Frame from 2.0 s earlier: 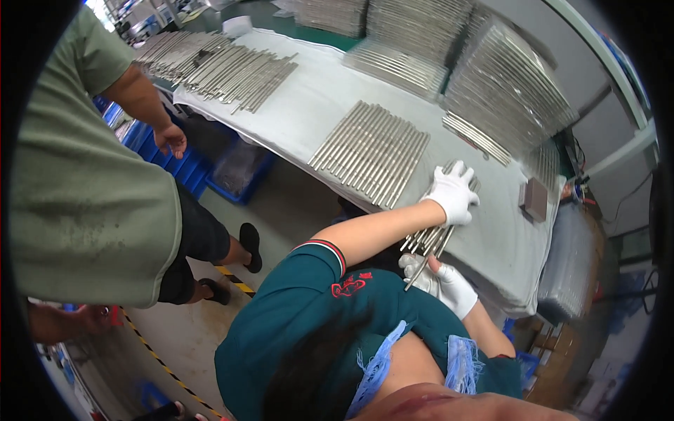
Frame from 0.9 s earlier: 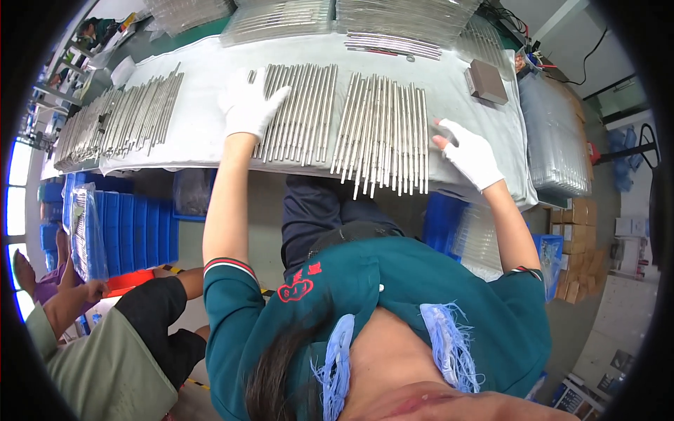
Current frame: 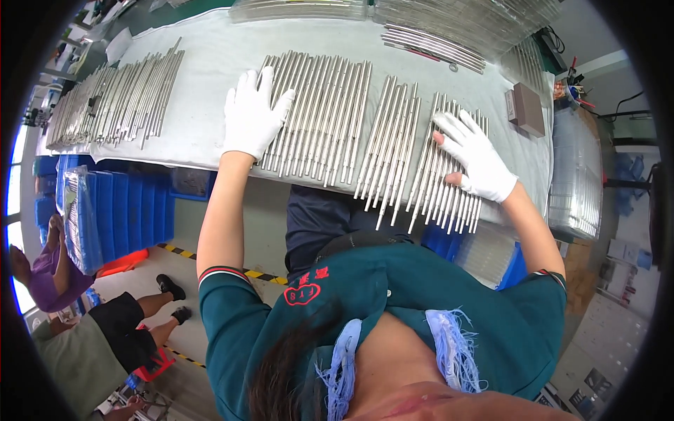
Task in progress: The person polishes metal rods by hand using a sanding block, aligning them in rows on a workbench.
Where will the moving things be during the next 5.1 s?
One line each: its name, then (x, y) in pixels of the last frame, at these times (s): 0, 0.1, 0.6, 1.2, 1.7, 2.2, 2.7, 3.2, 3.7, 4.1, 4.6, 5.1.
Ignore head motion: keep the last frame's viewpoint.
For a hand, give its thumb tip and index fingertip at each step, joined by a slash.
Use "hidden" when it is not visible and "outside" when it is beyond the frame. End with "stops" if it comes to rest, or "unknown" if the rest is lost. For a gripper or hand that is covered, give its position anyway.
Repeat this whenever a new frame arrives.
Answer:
batch of metal rods: (423, 156) (424, 155) (430, 155) (444, 162) (427, 154) (427, 154) (427, 154) (447, 163) (456, 164) (453, 164) (456, 164) (451, 168)
row of metal rods: (314, 116) (313, 116) (302, 115) (345, 124) (334, 125) (332, 130) (328, 131) (345, 137) (367, 143) (371, 144) (371, 143) (360, 139)
left hand: (288, 94)/(266, 71) (289, 94)/(266, 70) (286, 93)/(262, 71) (319, 103)/(292, 80) (318, 201)/(298, 142) (327, 210)/(317, 140) (363, 221)/(377, 156) (412, 230)/(436, 178) (439, 235)/(464, 191) (470, 241)/(492, 212) (473, 248)/(498, 215) (368, 222)/(378, 149)
right hand: (444, 178)/(426, 132) (420, 173)/(399, 126) (422, 192)/(400, 154) (436, 195)/(413, 152) (326, 2)/(300, 21) outside/(310, 18) (393, 6)/(354, 19) (422, 27)/(376, 33) (466, 52)/(413, 49) (491, 76)/(441, 68) (497, 84)/(464, 73) (511, 97)/(534, 84)

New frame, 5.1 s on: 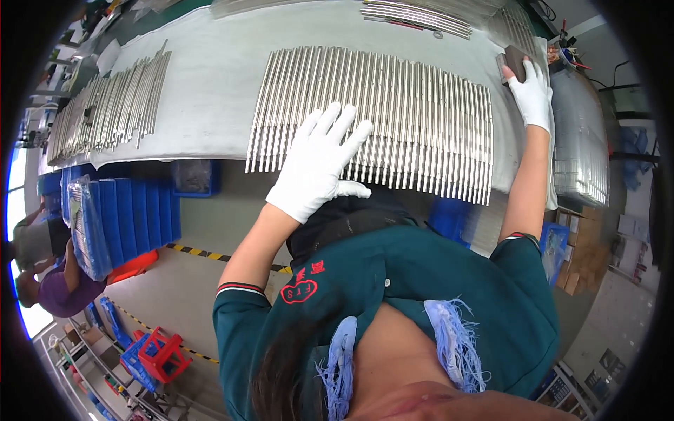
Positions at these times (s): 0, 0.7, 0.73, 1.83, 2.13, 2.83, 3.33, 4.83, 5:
brown sanding block: (516, 63) (527, 53) (525, 53) (412, 83) (411, 72) (345, 85) (373, 80) (494, 40) (488, 40)
row of metal rods: (348, 112) (354, 114) (353, 115) (341, 111) (339, 111) (331, 116) (329, 113) (347, 115) (353, 116)
left hand: (364, 196)/(367, 121) (277, 100)/(262, 87) (279, 99)/(266, 86) (332, 167)/(345, 139) (333, 179)/(346, 149) (352, 195)/(353, 154) (356, 194)/(361, 152) (328, 170)/(318, 116) (290, 120)/(266, 95)
right hand: (504, 63)/(526, 49) (511, 58)/(539, 48) (509, 58)/(537, 47) (429, 94)/(438, 59) (427, 90)/(422, 47) (379, 102)/(338, 69) (392, 93)/(355, 59) (487, 56)/(516, 43) (483, 61)/(515, 44)

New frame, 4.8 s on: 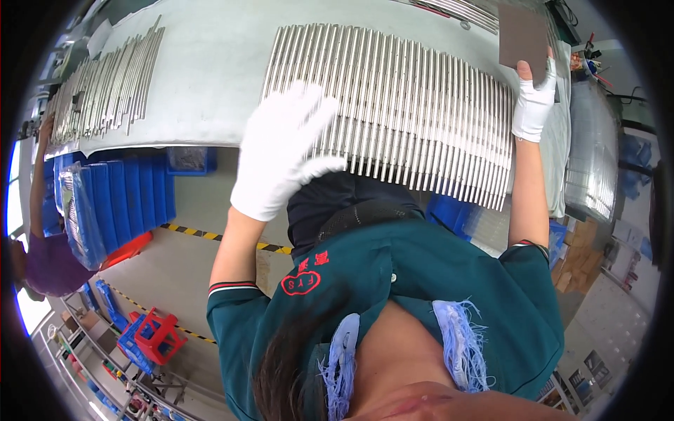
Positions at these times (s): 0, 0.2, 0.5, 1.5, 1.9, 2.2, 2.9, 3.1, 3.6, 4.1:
brown sanding block: (523, 40) (518, 40) (540, 56) (537, 36) (535, 37) (533, 37) (522, 32) (432, 44) (358, 60) (469, 18)
row of metal rods: (363, 103) (368, 103) (369, 105) (355, 100) (354, 98) (354, 98) (354, 97) (351, 99) (340, 103) (347, 103)
left hand: (339, 163)/(330, 103) (298, 104)/(270, 75) (291, 86)/(265, 67) (301, 180)/(258, 102) (305, 173)/(262, 98) (305, 167)/(261, 101) (308, 155)/(316, 127) (323, 170)/(318, 135) (333, 174)/(329, 135) (330, 173)/(326, 137)
right hand: (515, 56)/(545, 47) (510, 60)/(545, 48) (534, 58)/(571, 58) (527, 51)/(557, 48) (525, 52)/(555, 48) (525, 51)/(554, 47) (516, 49)/(543, 37) (449, 75)/(450, 22) (376, 77)/(344, 32) (480, 44)/(497, 8)

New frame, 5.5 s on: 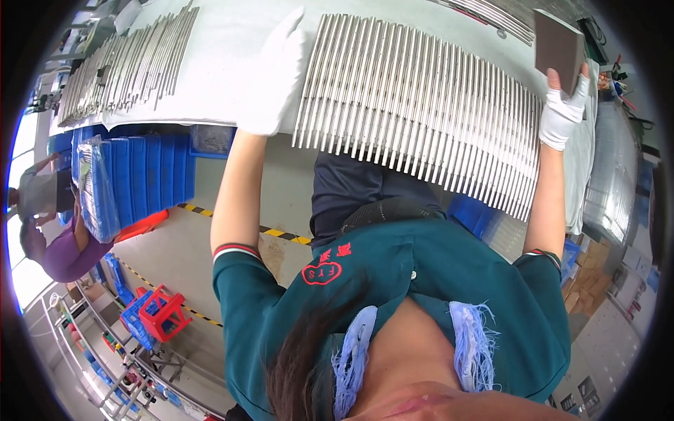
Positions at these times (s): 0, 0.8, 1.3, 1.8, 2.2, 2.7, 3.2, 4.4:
brown sanding block: (558, 48) (575, 60) (585, 67) (585, 68) (589, 74) (579, 62) (583, 65) (592, 70)
left hand: (307, 44)/(303, 15) (344, 21)/outside (352, 22)/outside (441, 46)/(448, 9) (373, 31)/outside (430, 46)/(436, 6) (446, 64)/(465, 26) (461, 77)/(479, 40)
right hand: (548, 67)/(580, 63) (567, 72)/(591, 74) (582, 78)/(595, 77) (583, 79)/(596, 80) (590, 85)/(593, 80) (572, 73)/(594, 77) (574, 71)/(602, 80) (585, 80)/(607, 86)

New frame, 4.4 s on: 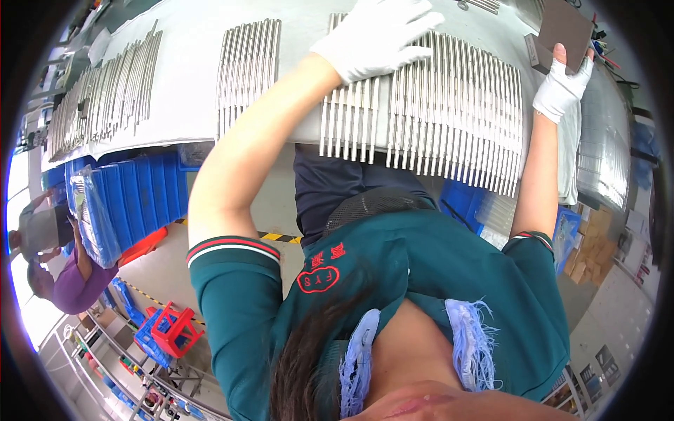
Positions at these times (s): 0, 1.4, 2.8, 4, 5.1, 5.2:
brown sanding block: (566, 29) (552, 38) (544, 22) (554, 51) hidden hidden
row of metal rods: (353, 101) (286, 81) (309, 101) (307, 89) (314, 79) (307, 82)
left hand: (425, 56)/(438, 16) (468, 78)/(482, 45) (370, 67)/(379, 16) (363, 94)/(380, 59) (444, 92)/(461, 56) (425, 91)/(441, 53)
right hand: (559, 41)/(585, 45) (553, 42)/(580, 43) (539, 34)/(569, 36) (540, 35)/(574, 33) stops

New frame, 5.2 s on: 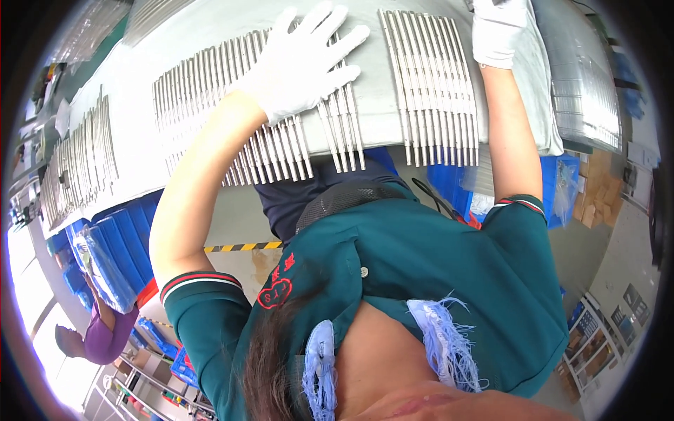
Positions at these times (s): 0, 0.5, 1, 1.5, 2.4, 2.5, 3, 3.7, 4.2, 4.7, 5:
brown sanding block: hidden hidden hidden hidden (450, 100) (417, 97) (511, 46) (510, 49) (502, 47) (490, 49) (487, 50)
batch of metal rods: (432, 88) (431, 91) (431, 89) (435, 87) (435, 76) (433, 68) (435, 86) (445, 90) stops
row of metal rods: (230, 109) (225, 108) (244, 105) (248, 110) (248, 110) (248, 110) (248, 110) (248, 110) (253, 110) stops
left hand: (350, 76)/(358, 30) (412, 73)/(420, 30) (394, 150)/(405, 73) (405, 173)/(410, 121) (415, 156)/(418, 128) (413, 154)/(417, 127) (414, 177)/(438, 136) (377, 192)/(397, 152) (370, 196)/(389, 153) (361, 169)/(382, 146) (358, 164)/(377, 140)
right hand: outside outside outside outside (469, 115)/(441, 77) (456, 121)/(427, 83) (522, 78)/(547, 45) (519, 79)/(544, 47) (514, 78)/(537, 43) (500, 80)/(521, 39) (498, 82)/(521, 38)

